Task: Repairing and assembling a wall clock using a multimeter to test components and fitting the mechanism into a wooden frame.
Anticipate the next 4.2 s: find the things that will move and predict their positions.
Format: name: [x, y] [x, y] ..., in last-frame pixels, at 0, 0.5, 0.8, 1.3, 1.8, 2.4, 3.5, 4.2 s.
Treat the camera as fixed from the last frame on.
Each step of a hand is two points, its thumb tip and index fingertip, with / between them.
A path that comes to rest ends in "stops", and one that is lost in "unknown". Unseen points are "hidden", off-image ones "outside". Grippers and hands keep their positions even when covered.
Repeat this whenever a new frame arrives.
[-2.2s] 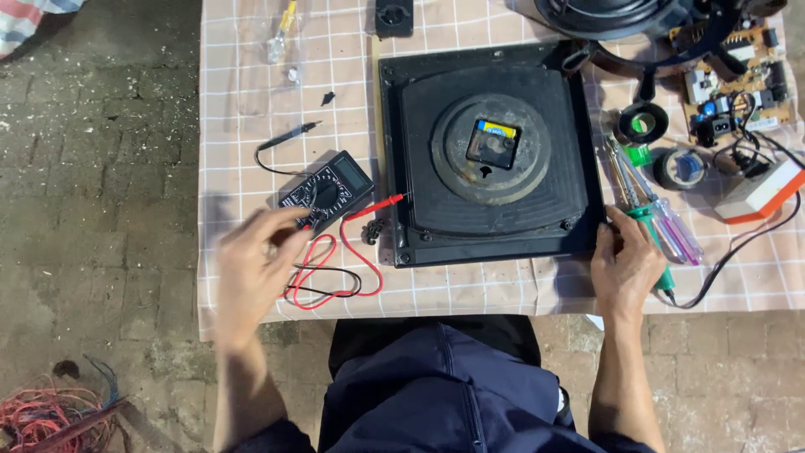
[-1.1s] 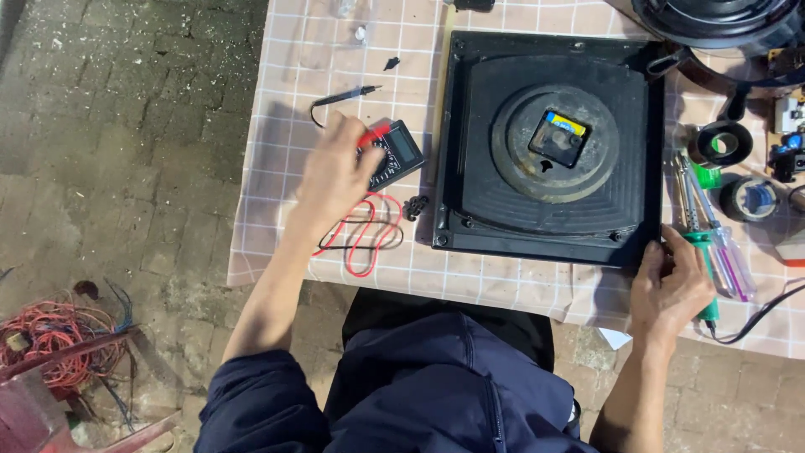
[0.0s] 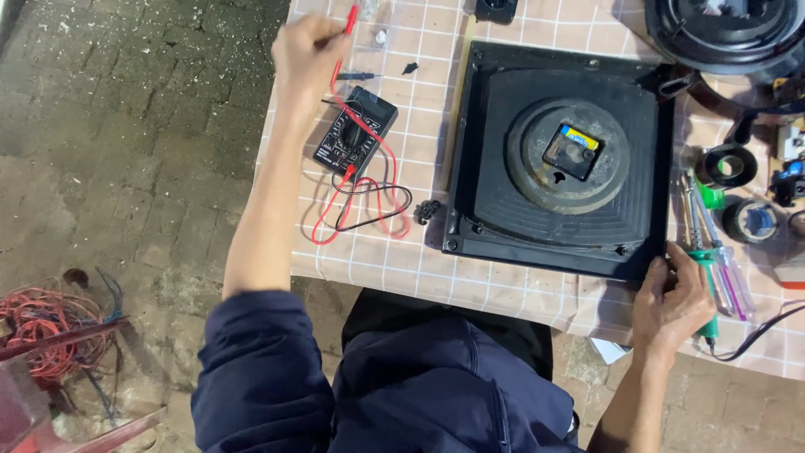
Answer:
red test probe with lead: [348, 25] [379, 36] [373, 59] stops
round black clock body: [723, 25] [723, 25] [723, 25] [723, 25] [723, 25] [723, 25] outside outside
silver filigree corner ornament: [428, 211] [428, 211] [430, 206] [416, 189] [479, 174] hidden hidden hidden
left hand: [346, 43]/[350, 46] [399, 75]/[402, 66] [427, 213]/[436, 195] [412, 200]/[425, 185] [488, 194]/[489, 187] [569, 282]/[590, 244] [558, 280]/[586, 241] [560, 276]/[587, 244]
right hand: [664, 262]/[670, 243] [663, 263]/[670, 244] [661, 264]/[671, 243] [660, 263]/[670, 244] [679, 268]/[683, 250] [705, 280]/[674, 278] outside [801, 32]/outside

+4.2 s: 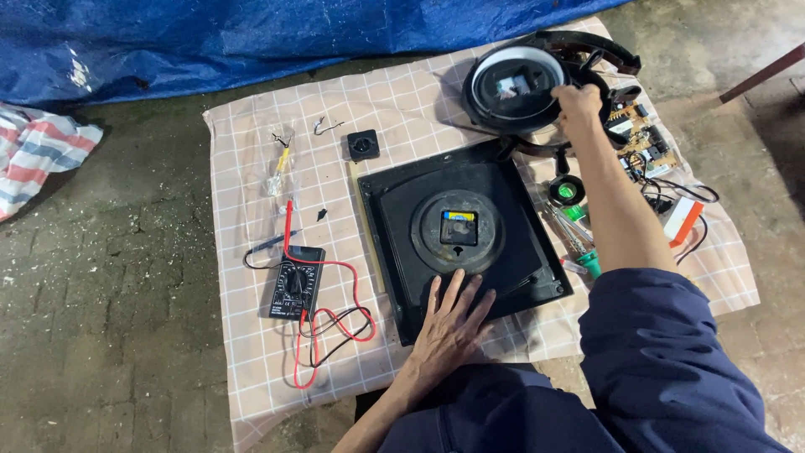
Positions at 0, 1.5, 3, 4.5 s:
square wall clock with red-brown frame: [462, 237] [461, 234] [460, 234] [435, 264]
round black clock body: [516, 87] [556, 100] stops
left hand: [489, 324]/[492, 294] [489, 319]/[492, 290] [412, 297]/[378, 270] [444, 329]/[458, 309]
right hand: [557, 93]/[573, 93] [624, 82]/[632, 77] [553, 240]/[554, 231] [530, 281]/[518, 277]

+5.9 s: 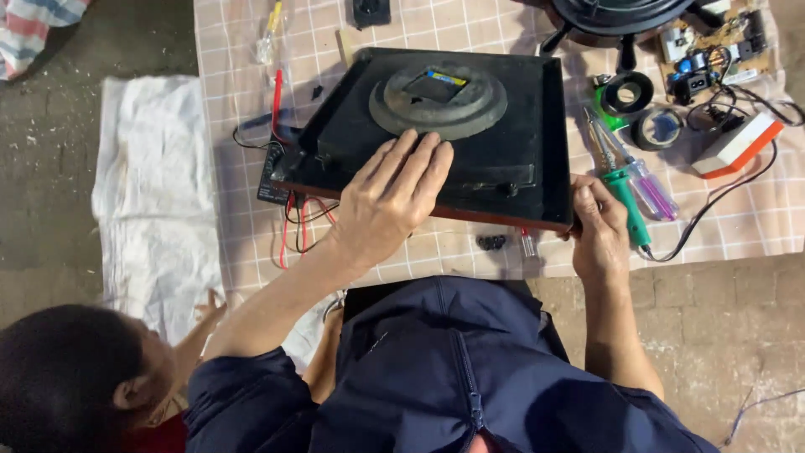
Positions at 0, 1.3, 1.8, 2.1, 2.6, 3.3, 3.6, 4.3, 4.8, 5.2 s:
square wall clock with red-brown frame: [430, 132] [434, 139] [433, 141] [429, 145] [425, 151] [424, 155] [415, 154] [420, 152] [425, 150] [420, 155]
left hand: [435, 163]/[446, 149] [445, 177]/[453, 168] [439, 192]/[450, 182] [438, 194]/[448, 183] [437, 198]/[446, 187] [433, 233]/[443, 211] [418, 254]/[407, 214] [369, 225]/[340, 198] [351, 205]/[322, 175] [348, 202]/[324, 173]
right hand: [580, 187]/[562, 193] [565, 187]/[561, 165] [553, 207]/[549, 195] [565, 205]/[570, 186] [503, 239]/[512, 249] [554, 199]/[542, 193] [544, 203]/[531, 187] [505, 182]/[513, 181] [528, 179]/[525, 186] [500, 166]/[506, 175]

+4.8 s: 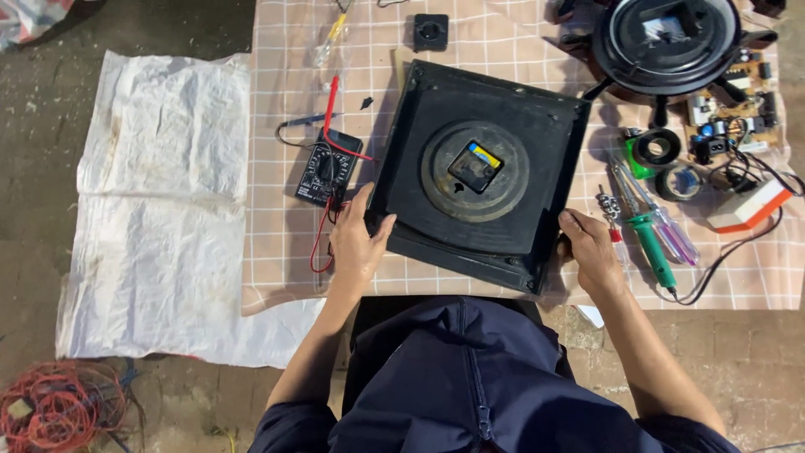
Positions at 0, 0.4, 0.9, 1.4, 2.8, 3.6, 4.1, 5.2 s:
square wall clock with red-brown frame: [478, 174] [479, 177] [479, 169] [483, 174] [617, 125] [481, 194] [482, 175] [481, 157]
left hand: [395, 216]/[372, 184] [395, 212]/[374, 181] [364, 192]/[360, 169] [424, 261]/[423, 253] [470, 183]/[491, 182] [417, 223]/[418, 220] [401, 180]/[387, 171] [416, 170]/[383, 145]
right hand: [560, 214]/[554, 221] [544, 198]/[545, 207] [561, 180]/[552, 193] [564, 181]/[552, 194] [648, 96]/[686, 104] [436, 266]/[441, 249] [584, 223]/[600, 210] [568, 212]/[583, 221]

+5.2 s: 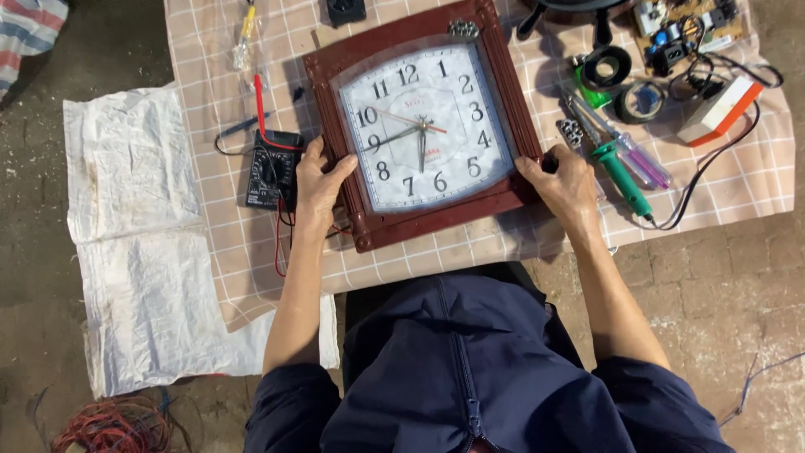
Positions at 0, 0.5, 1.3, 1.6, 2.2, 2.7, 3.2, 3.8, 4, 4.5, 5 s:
silver filigree corner ornament: hidden hidden [356, 168] [393, 168] [408, 169] [420, 172] [425, 179] [429, 184] [430, 185] [435, 183] [442, 180]
silver filigree corner ornament: hidden hidden [588, 181] [581, 180] [527, 174] [473, 165] [473, 167] [481, 168] stops
left hand: [356, 155]/[321, 136] [329, 160]/[299, 145] [363, 184]/[355, 156] [397, 183]/[391, 156] [410, 179]/[407, 158] [420, 185]/[420, 163] [427, 192]/[425, 167] [421, 189]/[430, 175] [422, 190]/[430, 174] [428, 190]/[434, 173] [433, 187]/[437, 171]
right hand: [523, 163]/[544, 169] [550, 172]/[563, 154] [578, 173]/[571, 165] [581, 176]/[572, 155] [535, 164]/[538, 157] [482, 154]/[488, 150] [483, 163]/[493, 153] [481, 221]/[473, 211] [501, 276]/[487, 268] [649, 228]/[653, 221] [645, 213]/[648, 208]

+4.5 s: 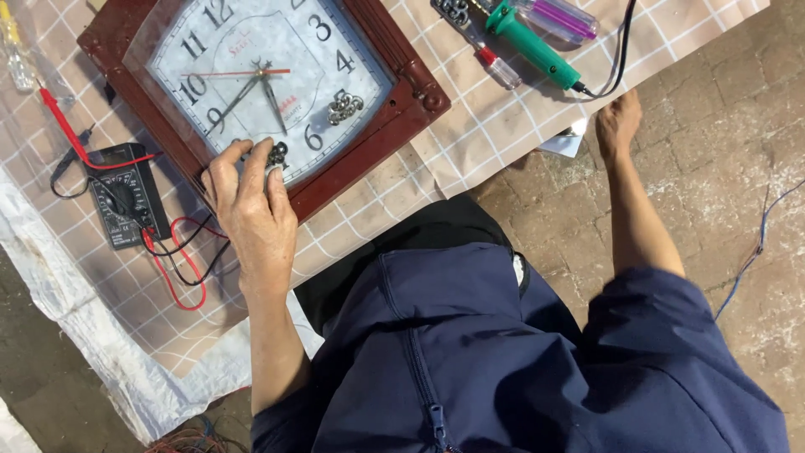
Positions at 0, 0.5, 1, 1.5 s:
left hand: [277, 166]/[272, 141] [278, 161]/[275, 137] [280, 159]/[276, 135] [245, 187]/[230, 157]
right hand: [605, 95]/[609, 84] [600, 77]/[602, 69] [614, 94]/[610, 86] [688, 104]/[687, 97]

